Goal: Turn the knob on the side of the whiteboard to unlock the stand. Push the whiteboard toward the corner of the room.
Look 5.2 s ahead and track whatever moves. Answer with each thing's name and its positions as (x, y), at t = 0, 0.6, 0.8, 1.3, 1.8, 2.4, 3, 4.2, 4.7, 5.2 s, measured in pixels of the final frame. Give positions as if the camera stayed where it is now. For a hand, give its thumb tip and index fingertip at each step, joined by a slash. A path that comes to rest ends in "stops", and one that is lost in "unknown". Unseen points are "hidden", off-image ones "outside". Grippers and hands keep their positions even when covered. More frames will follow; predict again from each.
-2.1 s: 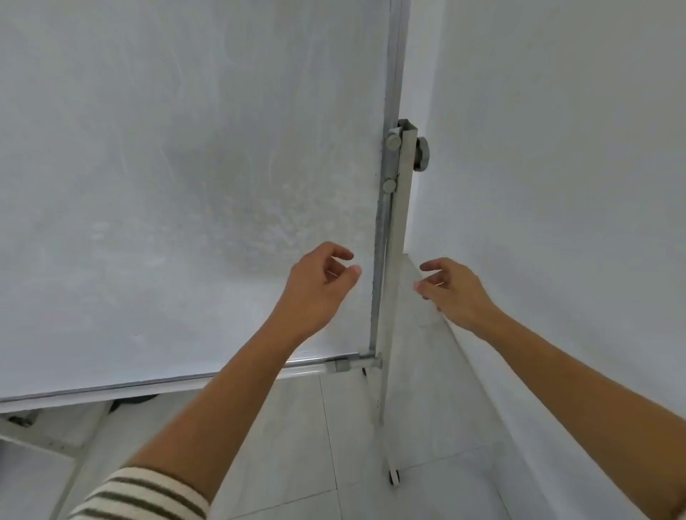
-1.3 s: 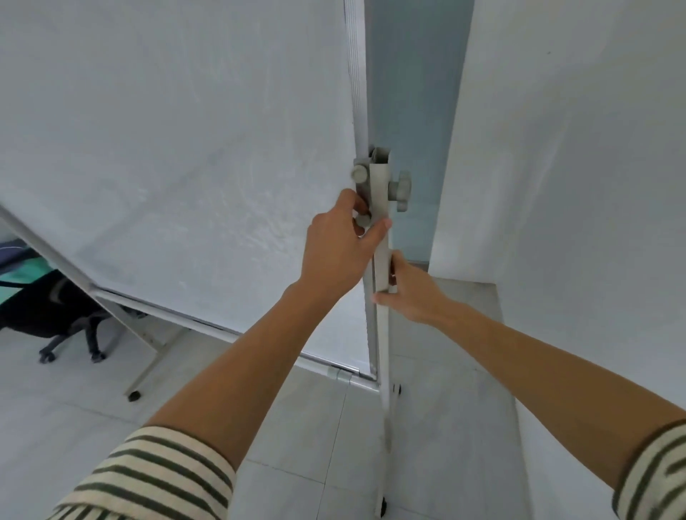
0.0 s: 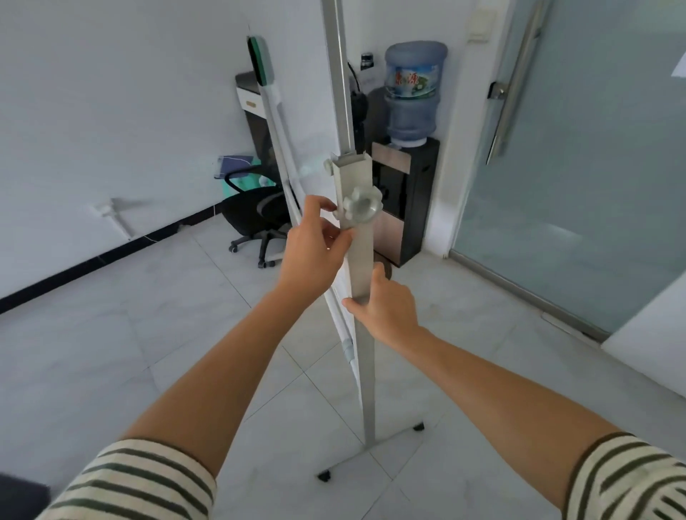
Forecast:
large whiteboard on wheeled stand: (313, 139) (359, 192) (359, 192) (359, 192) (359, 192) (359, 192) (359, 192) (242, 55) (212, 61) (155, 84)
left hand: (352, 230)/(335, 212) (246, 270)/(239, 263) (185, 339)/(180, 335) (12, 406)/(13, 404) (41, 300)/(42, 301) (98, 201)/(98, 202) (160, 154)/(161, 156) (246, 63)/(261, 75) (223, 80)/(237, 90) (188, 106)/(195, 104)
right hand: (343, 295)/(368, 276) (299, 346)/(317, 344) (265, 383)/(273, 375) (144, 355)/(155, 347) (153, 277)/(161, 276) (172, 196)/(176, 196) (226, 166)/(230, 167) (267, 108)/(274, 126) (244, 128)/(253, 144) (206, 138)/(216, 151)

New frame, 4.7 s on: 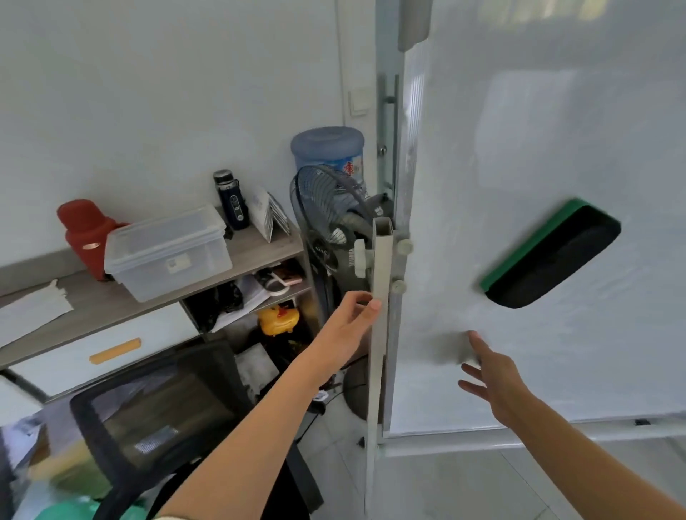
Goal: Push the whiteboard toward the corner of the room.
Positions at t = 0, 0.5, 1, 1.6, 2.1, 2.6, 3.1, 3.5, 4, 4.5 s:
large whiteboard on wheeled stand: (568, 225) outside outside hidden hidden hidden hidden hidden hidden hidden
left hand: (388, 301)/(382, 300) (540, 411)/(532, 381) outside/(533, 507) unknown
right hand: (468, 334)/(471, 346) (483, 446)/(507, 429) outside outside unknown

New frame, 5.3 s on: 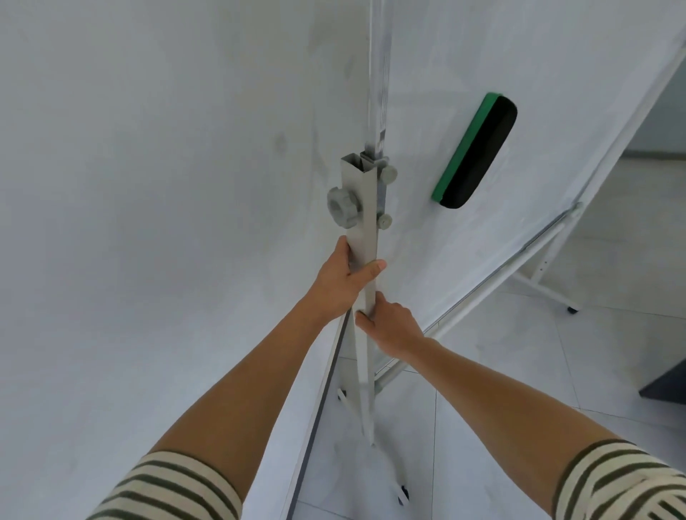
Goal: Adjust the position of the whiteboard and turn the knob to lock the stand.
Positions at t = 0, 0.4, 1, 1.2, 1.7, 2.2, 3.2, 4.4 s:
large whiteboard on wheeled stand: (504, 145) (541, 243) outside hidden hidden hidden hidden hidden
left hand: (382, 259)/(367, 245) (387, 408)/(361, 381) outside unknown
right hand: (356, 309)/(371, 308) (351, 445)/(368, 424) outside outside unknown

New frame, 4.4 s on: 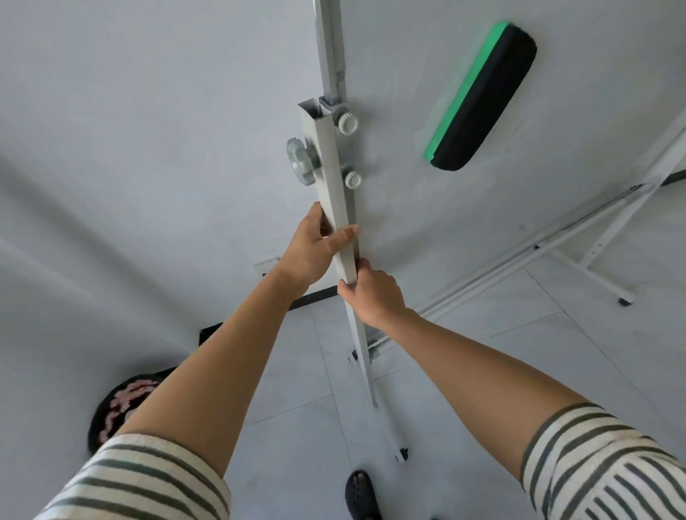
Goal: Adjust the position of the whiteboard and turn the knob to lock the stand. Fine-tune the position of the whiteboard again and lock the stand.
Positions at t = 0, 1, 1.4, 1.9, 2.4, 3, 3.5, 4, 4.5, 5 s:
large whiteboard on wheeled stand: (504, 129) (357, 236) (317, 343) outside outside hidden hidden hidden hidden hidden
left hand: (356, 230)/(343, 225) outside outside unknown
right hand: (342, 279)/(357, 278) outside outside outside unknown

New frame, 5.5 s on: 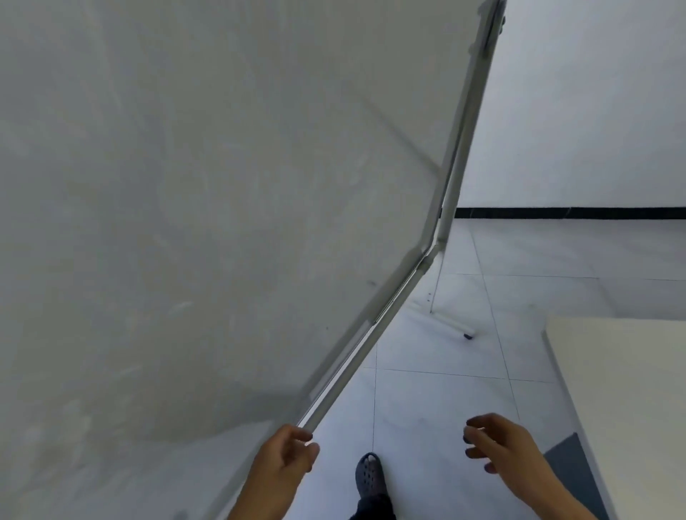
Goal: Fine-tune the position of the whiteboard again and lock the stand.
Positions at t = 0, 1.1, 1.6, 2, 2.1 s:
large whiteboard on wheeled stand: (225, 204) (225, 204) (314, 80) (320, 76) (314, 78)
left hand: (318, 449)/(312, 446) (434, 204)/(422, 216) (429, 178)/(422, 185) (419, 116)/(412, 120) (409, 100)/(403, 101)
right hand: (466, 431)/(464, 431) (485, 123)/(484, 117) (440, 107)/(437, 116) (401, 107)/(391, 109) (393, 107)/(385, 109)

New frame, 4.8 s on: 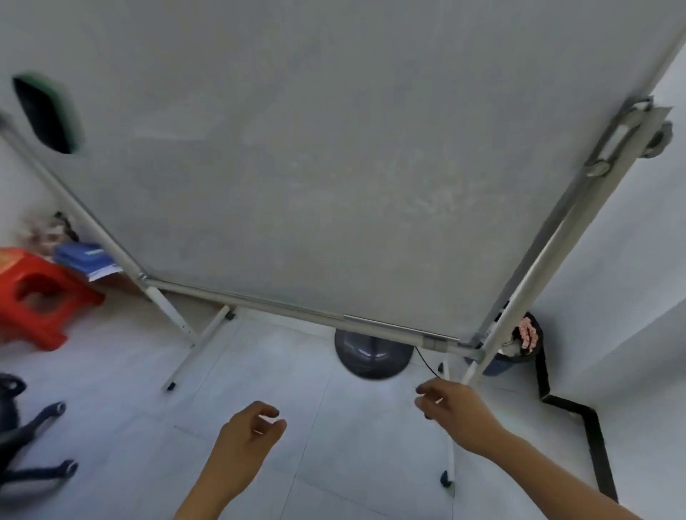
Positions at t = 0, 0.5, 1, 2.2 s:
large whiteboard on wheeled stand: (332, 150) (332, 150) (332, 150) (248, 141)
left hand: (283, 425)/(280, 424) (118, 489)/(112, 487) (32, 331)/(32, 332) (1, 108)/(8, 103)
right hand: (416, 400)/(414, 395) (265, 372)/(263, 368) (153, 274)/(154, 271) (42, 183)/(66, 186)

